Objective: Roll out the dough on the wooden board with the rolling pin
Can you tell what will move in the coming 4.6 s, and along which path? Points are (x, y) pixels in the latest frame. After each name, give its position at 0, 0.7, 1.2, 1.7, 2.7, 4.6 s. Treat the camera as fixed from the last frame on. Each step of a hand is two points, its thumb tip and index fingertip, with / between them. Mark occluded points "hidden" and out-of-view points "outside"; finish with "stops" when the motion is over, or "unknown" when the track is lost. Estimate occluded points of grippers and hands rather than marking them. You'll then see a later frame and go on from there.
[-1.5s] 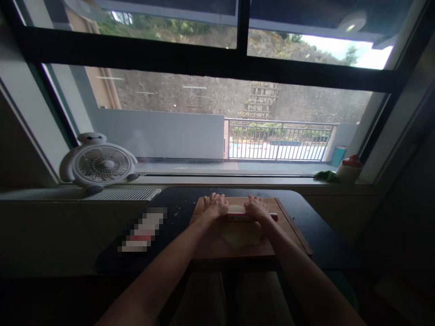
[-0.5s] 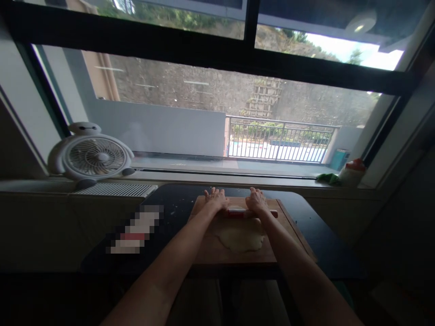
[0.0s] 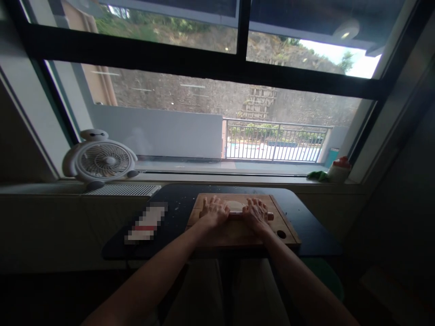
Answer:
wooden rolling pin: (236, 216) (237, 207) (237, 211) (238, 209) (237, 215) (237, 206)
left hand: (229, 207)/(227, 203) (226, 195)/(224, 193) (228, 202)/(226, 198) (228, 198)/(226, 197) (229, 207)/(228, 205) (229, 195)/(226, 198)
right hand: (247, 206)/(247, 200) (245, 192)/(247, 187) (253, 201)/(252, 193) (253, 198)/(250, 190) (253, 207)/(251, 197) (246, 194)/(248, 196)

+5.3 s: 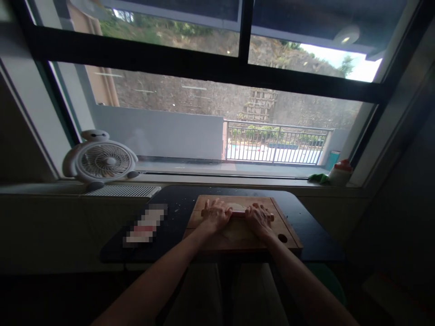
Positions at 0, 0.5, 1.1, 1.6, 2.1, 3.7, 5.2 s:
wooden rolling pin: (238, 215) (238, 209) (238, 208) (239, 213) (241, 207) (236, 207) (252, 217)
left hand: (232, 209)/(230, 208) (231, 199)/(228, 203) (232, 200)/(229, 200) (232, 207)/(231, 209) (232, 200)/(230, 196) (226, 200)/(224, 202) unknown
right hand: (249, 208)/(250, 212) (247, 198)/(249, 203) (253, 197)/(253, 194) (261, 209)/(256, 203) (260, 196)/(256, 191) (254, 194)/(252, 193) (268, 212)/(266, 211)

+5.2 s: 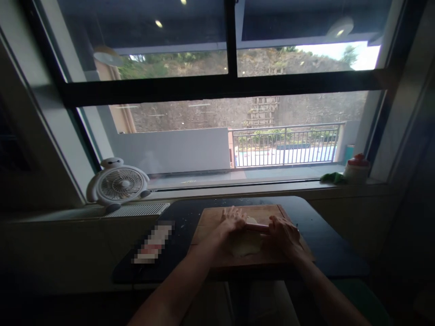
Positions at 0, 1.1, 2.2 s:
right hand: (273, 222)/(272, 221) (270, 221)/(269, 221) (268, 228)/(268, 233)

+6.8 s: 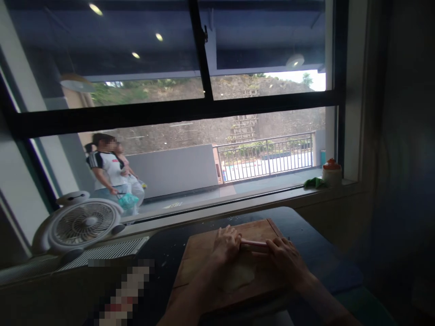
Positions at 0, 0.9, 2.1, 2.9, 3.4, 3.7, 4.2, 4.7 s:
wooden rolling pin: (256, 246) (255, 242) (252, 250) (220, 237) (219, 239) (219, 236) (219, 247) (221, 238)
left hand: (241, 239)/(241, 234) (244, 225)/(242, 225) unknown
right hand: (273, 250)/(268, 245) (270, 246)/(264, 240) (268, 257)/(261, 251) (224, 238)/(228, 236) (226, 229)/(229, 234) (226, 227)/(231, 233) (232, 247)/(232, 235) (228, 227)/(231, 231)

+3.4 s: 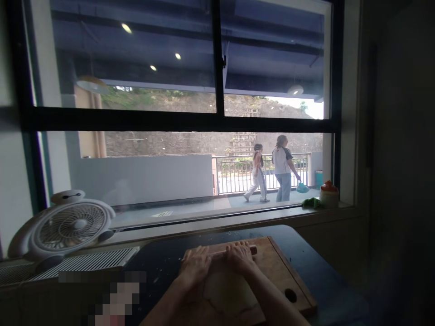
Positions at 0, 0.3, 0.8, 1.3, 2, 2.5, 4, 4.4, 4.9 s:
wooden rolling pin: (220, 254) (219, 252) (221, 263) (221, 254) (222, 257) (222, 259) (222, 263) (220, 254) (225, 271)
left hand: (210, 256)/(209, 249) (212, 249)/(211, 249) (209, 271)/(211, 258) (215, 248)/(214, 251) (212, 252)/(210, 251) (214, 258)/(212, 252) (213, 258)/(213, 258) (214, 248)/(213, 250) (215, 271)/(216, 262)
right hand: (229, 244)/(231, 250) (228, 242)/(232, 249) (235, 264)/(235, 251) (230, 242)/(232, 247) (231, 250)/(233, 247) (232, 254)/(233, 252) (234, 261)/(235, 249) (228, 244)/(231, 248) (241, 268)/(239, 270)

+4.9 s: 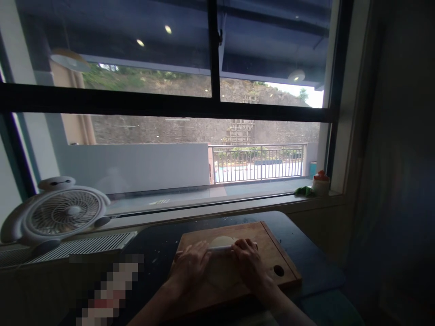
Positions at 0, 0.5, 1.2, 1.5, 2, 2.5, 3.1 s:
wooden rolling pin: (219, 252) (220, 242) (218, 255) (219, 246) (219, 263) (218, 251) (210, 263)
left hand: (210, 251)/(211, 244) (212, 234)/(214, 231) (211, 247)/(211, 250) (213, 237)/(213, 239) (212, 256)/(212, 261) (212, 241)/(211, 248) (200, 271)/(199, 274)
right hand: (234, 249)/(232, 251) (232, 229)/(233, 231) (230, 244)/(231, 243) (229, 231)/(232, 239) (234, 255)/(232, 247) (228, 226)/(230, 232) (224, 240)/(226, 240)

